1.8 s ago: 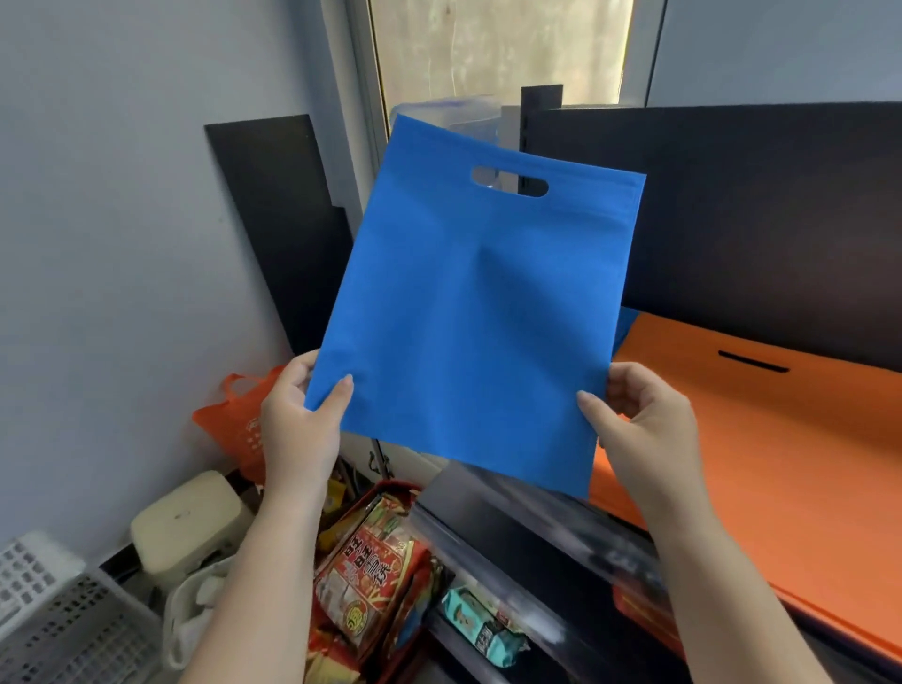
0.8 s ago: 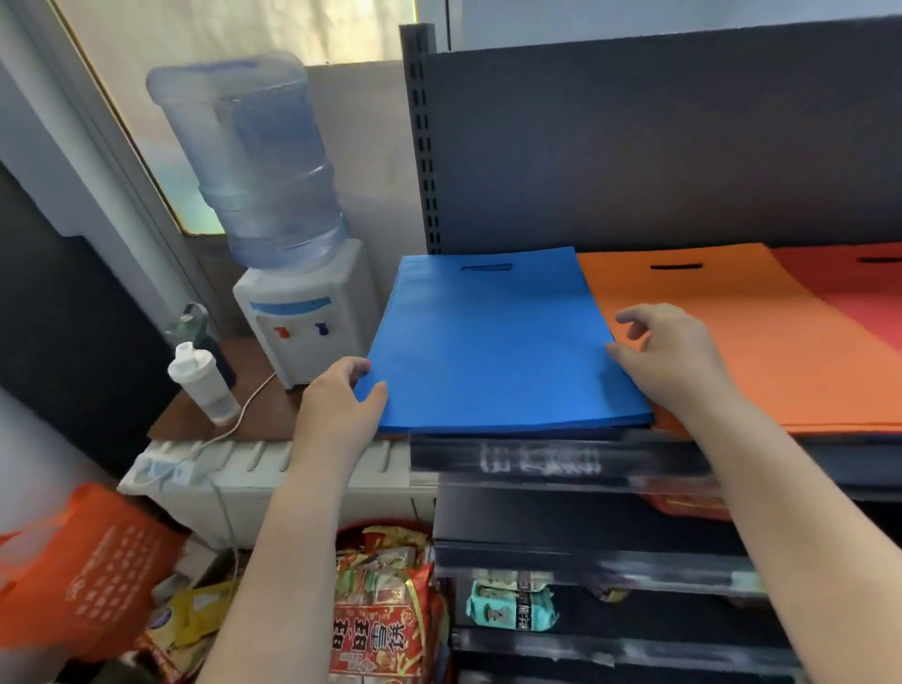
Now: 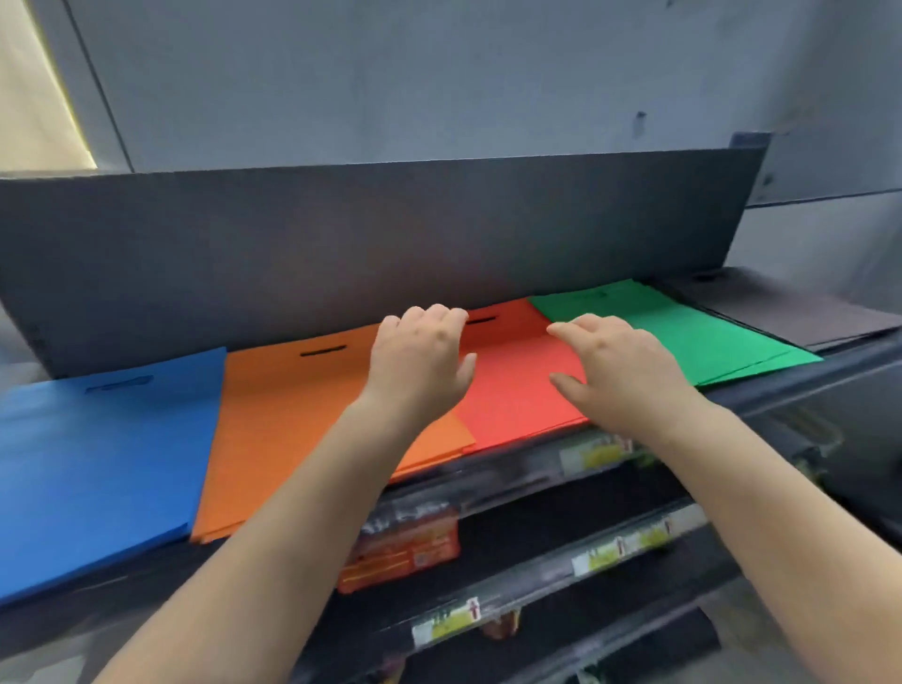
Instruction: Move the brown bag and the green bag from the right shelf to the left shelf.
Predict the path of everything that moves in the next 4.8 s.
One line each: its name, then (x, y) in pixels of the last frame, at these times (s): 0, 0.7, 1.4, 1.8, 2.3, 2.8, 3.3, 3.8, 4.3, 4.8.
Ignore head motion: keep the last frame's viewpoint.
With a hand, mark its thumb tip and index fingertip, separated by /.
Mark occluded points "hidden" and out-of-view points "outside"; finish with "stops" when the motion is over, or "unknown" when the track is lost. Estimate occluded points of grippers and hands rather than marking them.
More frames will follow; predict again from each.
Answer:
green non-woven bag: hidden outside outside outside outside outside outside outside outside (788, 294)
left hand: (475, 343)/(460, 311) (893, 299)/(886, 273) outside outside outside outside outside outside outside outside
right hand: (542, 365)/(544, 314) outside outside outside outside outside outside outside outside outside

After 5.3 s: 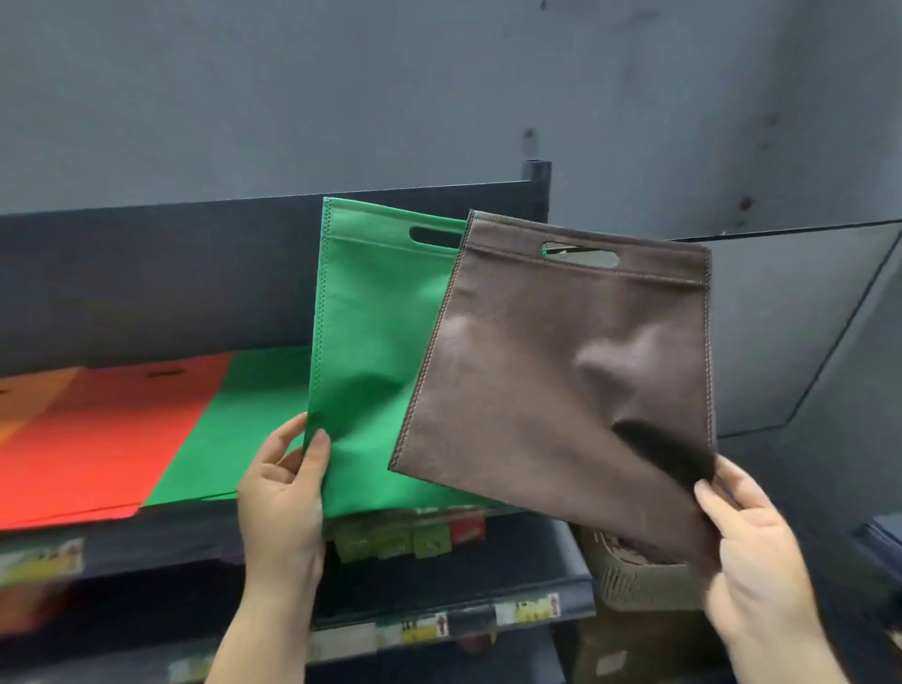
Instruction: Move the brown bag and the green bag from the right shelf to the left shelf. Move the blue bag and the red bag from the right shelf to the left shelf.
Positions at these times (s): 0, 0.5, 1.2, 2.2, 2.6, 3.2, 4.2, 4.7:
brown non-woven bag: (571, 378) (422, 361) (443, 349) (531, 383) stops
green non-woven bag: (374, 360) (245, 391) (281, 415) stops
left hand: (319, 432)/(314, 415) (149, 442)/(145, 424) (287, 418)/(285, 412) (653, 389)/(632, 349) outside outside outside outside
right hand: (685, 481)/(682, 454) (474, 445)/(462, 418) (510, 410)/(498, 386) (819, 413)/(827, 364) outside outside unknown

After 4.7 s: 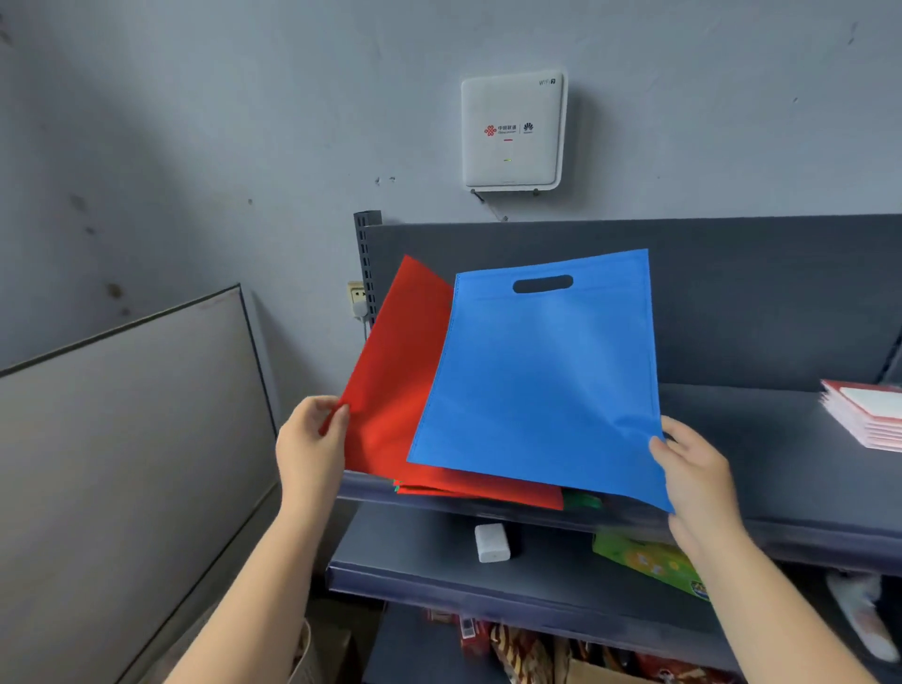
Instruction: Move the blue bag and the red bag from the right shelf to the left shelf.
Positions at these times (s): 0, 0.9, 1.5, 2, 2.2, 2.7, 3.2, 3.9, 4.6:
blue non-woven bag: (550, 378) outside hidden hidden hidden hidden hidden hidden hidden
right hand: (653, 438)/(639, 413) outside unknown

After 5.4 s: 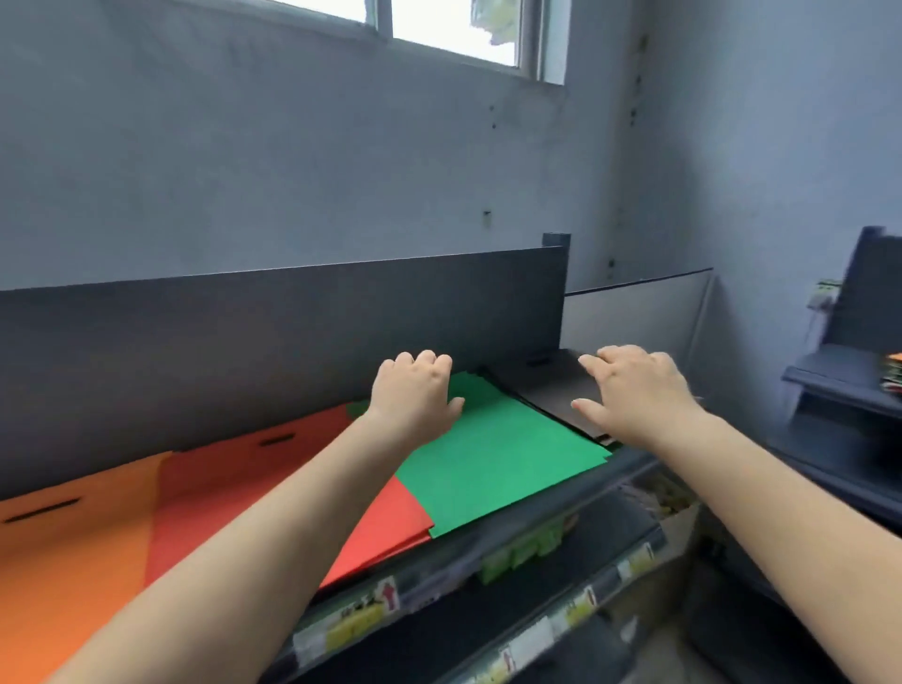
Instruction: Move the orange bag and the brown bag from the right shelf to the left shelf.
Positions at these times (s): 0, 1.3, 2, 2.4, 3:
left hand: (463, 392)/(443, 363) outside outside outside outside
right hand: (566, 393)/(579, 354) outside outside outside outside

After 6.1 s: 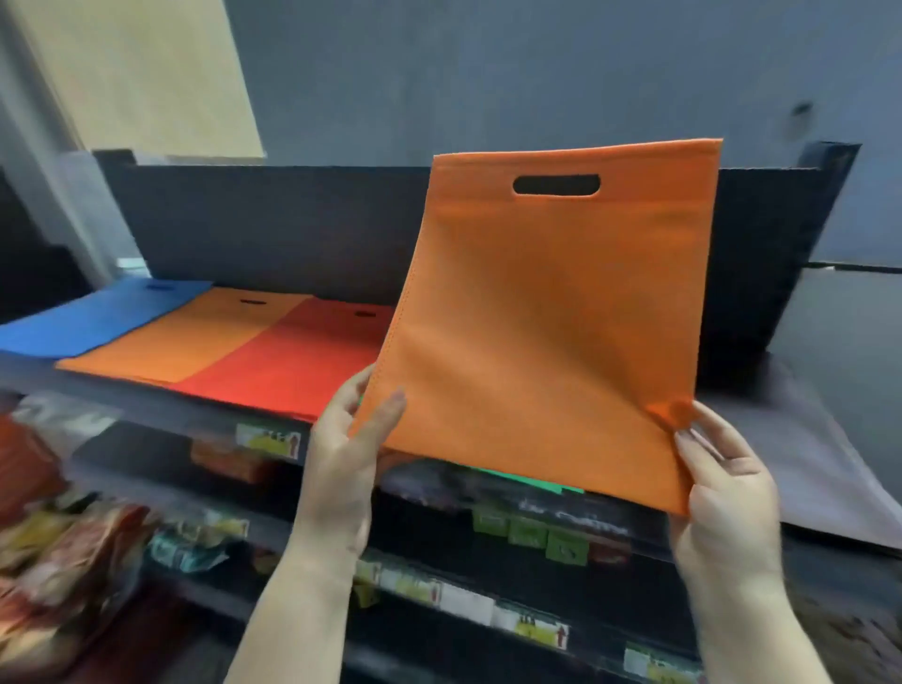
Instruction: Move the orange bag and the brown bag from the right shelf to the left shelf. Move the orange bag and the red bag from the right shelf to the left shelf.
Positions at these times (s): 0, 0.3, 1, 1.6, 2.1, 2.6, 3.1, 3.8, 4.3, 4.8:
orange non-woven bag: hidden (305, 366) outside (69, 315) (155, 332) (150, 329) (150, 329) hidden hidden hidden

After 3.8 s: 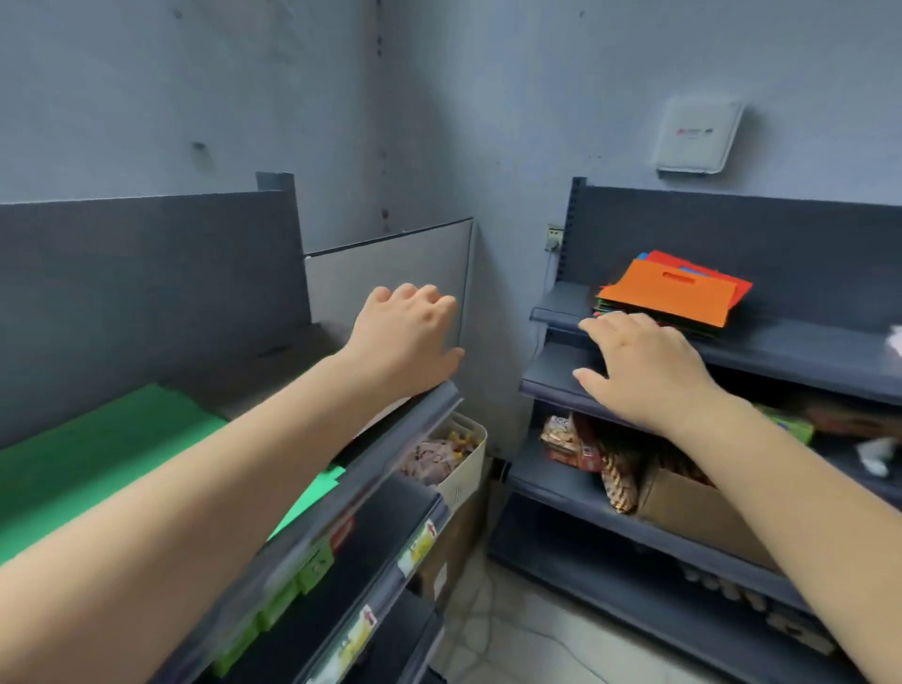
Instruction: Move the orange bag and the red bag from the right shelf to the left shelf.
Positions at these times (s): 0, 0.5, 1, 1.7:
left hand: (467, 344)/(451, 307) (595, 287)/(590, 265) (642, 297)/(638, 282) (656, 298)/(645, 298)
right hand: (570, 362)/(578, 314) (675, 310)/(693, 284) (711, 303)/(726, 285) (721, 309)/(729, 325)

